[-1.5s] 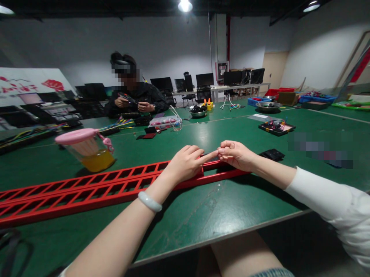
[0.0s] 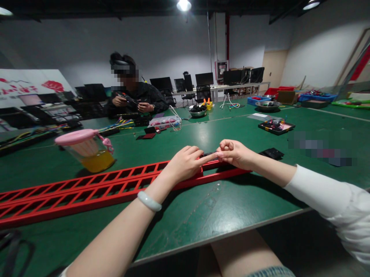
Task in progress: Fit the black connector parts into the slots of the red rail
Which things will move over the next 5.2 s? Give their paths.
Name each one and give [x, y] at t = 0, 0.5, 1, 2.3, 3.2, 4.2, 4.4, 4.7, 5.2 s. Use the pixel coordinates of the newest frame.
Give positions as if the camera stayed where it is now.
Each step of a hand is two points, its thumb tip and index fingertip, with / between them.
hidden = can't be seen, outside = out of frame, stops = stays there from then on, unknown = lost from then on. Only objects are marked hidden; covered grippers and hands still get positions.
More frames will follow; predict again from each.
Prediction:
left hand: [201, 162]/[216, 155] [200, 161]/[214, 155] [196, 160]/[212, 147] [197, 159]/[210, 143] [196, 158]/[209, 143] [197, 158]/[208, 142] [196, 157]/[207, 141] [197, 157]/[205, 139] [197, 157]/[204, 139]
right hand: [221, 157]/[224, 150] [222, 155]/[223, 150] [243, 182]/[243, 168] [259, 216]/[261, 188] [264, 215]/[262, 196] [269, 166]/[270, 169] [276, 138]/[276, 142] [259, 135]/[270, 139] [265, 153]/[268, 151]

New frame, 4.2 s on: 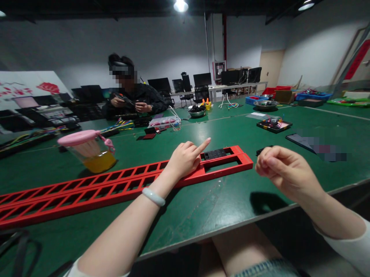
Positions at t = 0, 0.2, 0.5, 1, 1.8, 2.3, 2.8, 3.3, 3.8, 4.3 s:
black connector part: hidden hidden hidden hidden [261, 152] [221, 145] [213, 163] [209, 166] stops
left hand: [198, 155]/[208, 140] [197, 155]/[208, 139] [197, 155]/[206, 137] [198, 155]/[204, 137] [198, 156]/[204, 138] [198, 156]/[203, 140] [198, 157]/[203, 142] [199, 157]/[201, 152] stops
right hand: [267, 160]/[268, 163] [274, 134]/[274, 139] [257, 132]/[268, 136] [263, 149]/[266, 148] [267, 159]/[256, 150] [227, 152]/[228, 147] [216, 169]/[211, 158] [213, 173]/[206, 163] stops

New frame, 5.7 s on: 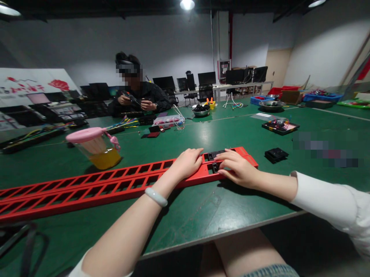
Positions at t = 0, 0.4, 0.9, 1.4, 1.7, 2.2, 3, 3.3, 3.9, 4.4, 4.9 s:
black connector part: hidden hidden hidden [237, 143] [222, 160] [221, 165] stops
right hand: [221, 175]/[218, 172] [236, 155]/[231, 155] [277, 162]/[260, 150] [239, 152]/[235, 139] [224, 171]/[218, 156] [223, 172]/[215, 160] [222, 173]/[215, 161] [222, 173]/[215, 162] [222, 174]/[215, 163] [222, 184]/[215, 163] [246, 139]/[241, 142]

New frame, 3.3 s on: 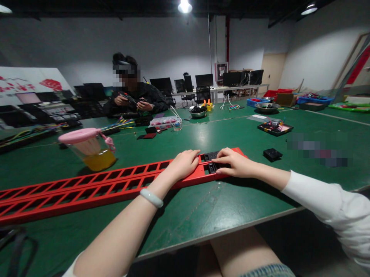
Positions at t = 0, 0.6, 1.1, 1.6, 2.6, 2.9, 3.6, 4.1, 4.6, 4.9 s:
black connector part: hidden hidden hidden hidden [258, 150] [252, 150] [248, 150] [246, 150] stops
right hand: [219, 174]/[212, 163] [219, 175]/[211, 164] [218, 185]/[211, 164] [242, 141]/[237, 144] [266, 156]/[254, 149] [258, 155]/[247, 148] [255, 154]/[246, 146] [252, 157]/[245, 148] [252, 155]/[247, 146] [246, 155]/[243, 147]

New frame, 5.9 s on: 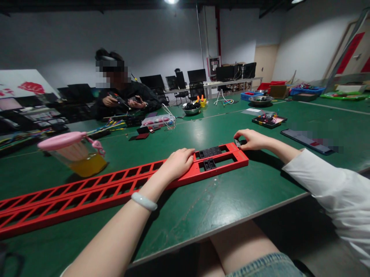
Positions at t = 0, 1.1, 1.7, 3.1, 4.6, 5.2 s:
black connector part: [238, 143] [218, 161] stops
black connector part: hidden [244, 145] [244, 145] [244, 145] [244, 144] [232, 136]
right hand: [240, 147]/[235, 139] [223, 168]/[214, 157] [222, 167]/[213, 156] [221, 162]/[223, 165] [246, 147]/[242, 139] [235, 143]/[231, 132]

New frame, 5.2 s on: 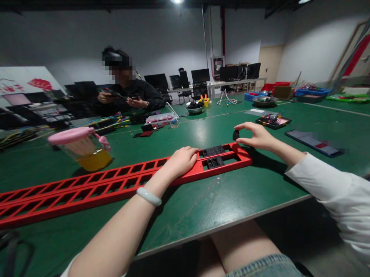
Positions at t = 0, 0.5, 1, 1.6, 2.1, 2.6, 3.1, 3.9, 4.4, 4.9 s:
black connector part: [236, 135] [226, 156] [225, 159] stops
black connector part: [252, 143] [252, 143] [252, 143] [252, 143] [252, 143] [252, 143] [252, 143] [251, 143] [251, 143] [236, 145]
right hand: [239, 142]/[235, 131] [231, 163]/[222, 151] [231, 165]/[221, 153] [229, 165]/[221, 154] [230, 165]/[221, 154] [230, 165]/[222, 154] [230, 166]/[221, 154] [233, 157]/[227, 149] [254, 149]/[247, 140] [238, 152]/[232, 142]

